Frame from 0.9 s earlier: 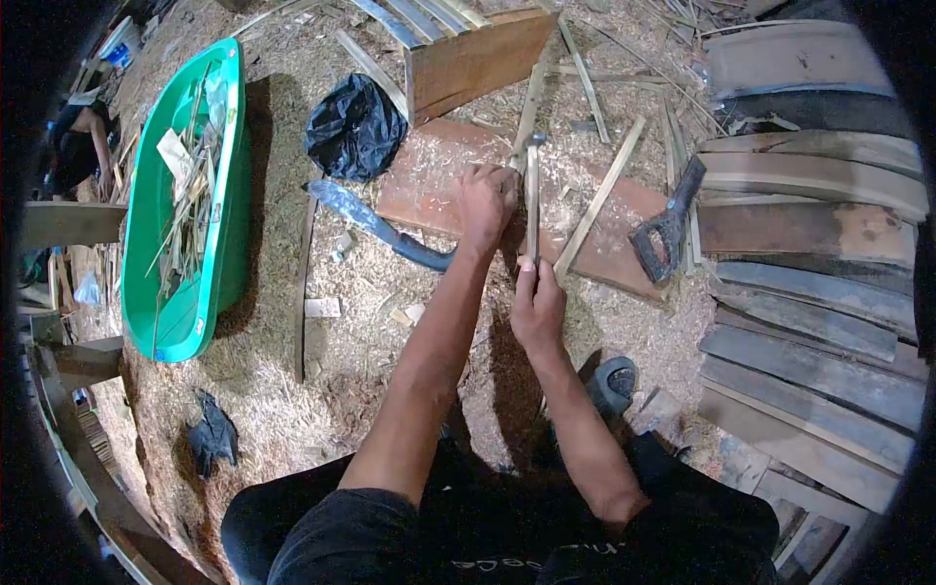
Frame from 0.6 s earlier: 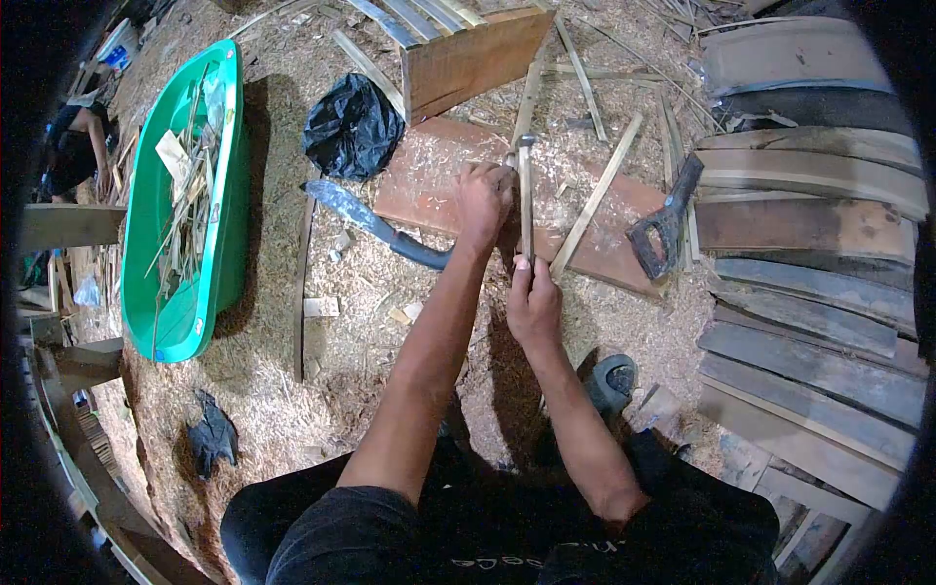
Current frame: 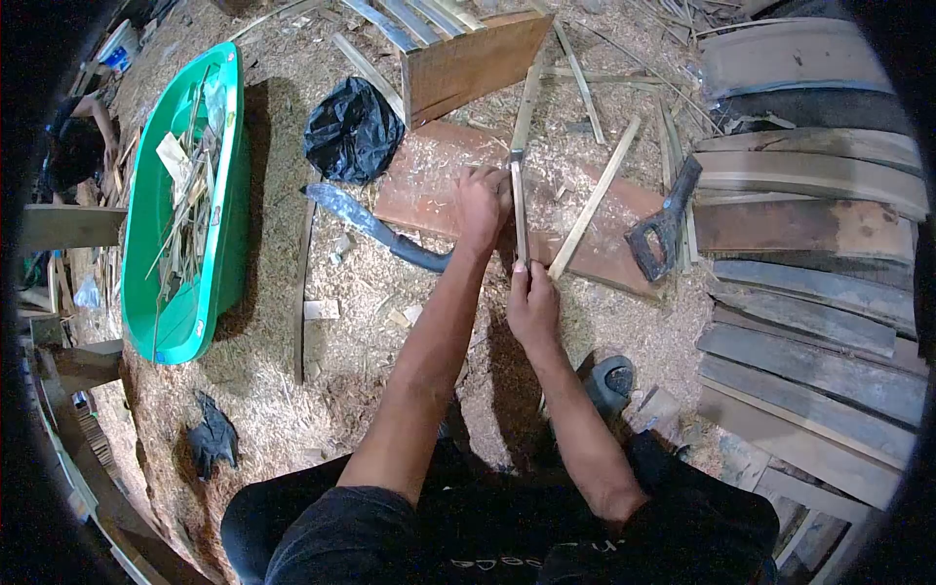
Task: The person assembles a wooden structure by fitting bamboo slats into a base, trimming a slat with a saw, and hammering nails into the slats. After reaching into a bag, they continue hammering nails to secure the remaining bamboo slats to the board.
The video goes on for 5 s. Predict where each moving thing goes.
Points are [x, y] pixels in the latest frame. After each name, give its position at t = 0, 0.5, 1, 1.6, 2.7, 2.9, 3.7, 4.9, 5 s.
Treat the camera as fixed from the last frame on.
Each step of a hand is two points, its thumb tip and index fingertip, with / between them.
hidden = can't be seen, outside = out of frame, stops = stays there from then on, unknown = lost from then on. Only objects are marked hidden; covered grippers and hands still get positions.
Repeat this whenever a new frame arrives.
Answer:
hammer with wooden handle: [519, 211] [544, 187] [582, 171] [610, 121] [627, 26] outside [571, 41] [559, 51] [559, 50]
pale bamboo slat: [526, 102] [527, 111] [530, 106] [578, 51] [597, 14] outside [536, 38] [525, 44] [525, 43]
wooden board frame with attached slats: [449, 50] [449, 50] [449, 50] [449, 50] [446, 39] [464, 71] [496, 100] stops
left hand: [509, 184]/[510, 175] [503, 178]/[505, 170] [521, 154]/[509, 139] [545, 145]/[547, 135] [404, 56]/[407, 58] [379, 90]/[387, 91] [428, 124]/[417, 90] [507, 190]/[512, 142] [506, 187]/[512, 145]
right hand: [522, 262]/[520, 263] [529, 243]/[529, 250] [553, 205]/[557, 213] [572, 128]/[568, 131] [592, 38]/[579, 35] [579, 14]/[564, 9] [533, 59]/[527, 60] [524, 67]/[518, 66] [525, 68]/[519, 66]

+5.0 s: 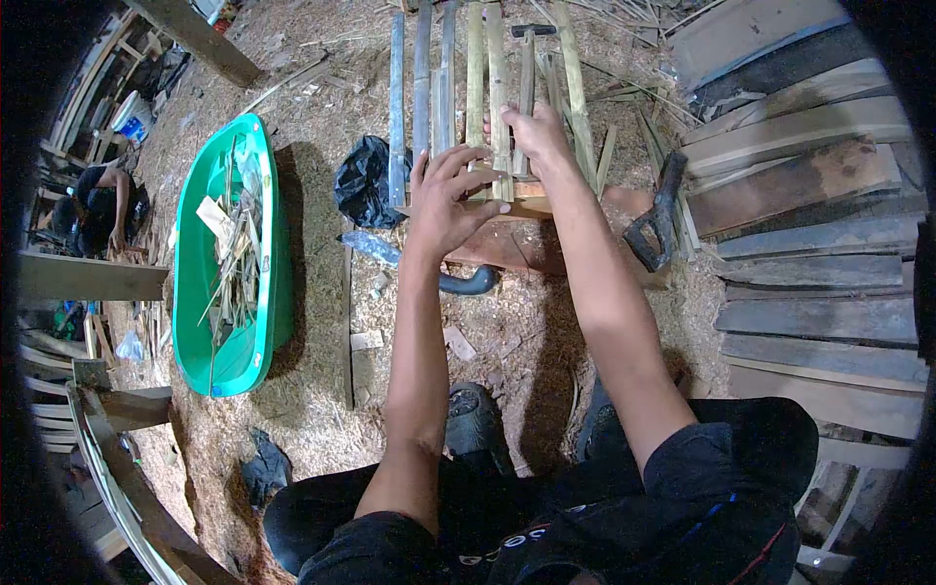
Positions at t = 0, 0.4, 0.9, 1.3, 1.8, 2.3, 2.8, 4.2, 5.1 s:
hammer with wooden handle: [526, 89] [529, 85] [523, 67] [527, 71] [526, 72] [538, 72] [538, 62] [540, 73] [558, 62]
pale bamboo slat: [497, 91] [504, 97] [503, 74] [505, 78] [508, 80] [516, 85] [517, 78] [522, 80] [531, 77]
left hand: [502, 208]/[500, 174] [496, 174]/[498, 170] [509, 157]/[503, 146] [510, 156]/[507, 153] [506, 152]/[506, 146] [512, 156]/[513, 148] [515, 157]/[515, 151] [516, 146]/[513, 140] [501, 145]/[499, 145]
right hand: [503, 110]/[498, 109] [505, 106]/[501, 106] [505, 88]/[502, 92] [507, 86]/[498, 92] [507, 92]/[506, 95] [514, 90]/[520, 95] [514, 81]/[519, 90] [517, 88]/[528, 96] [520, 78]/[528, 83]

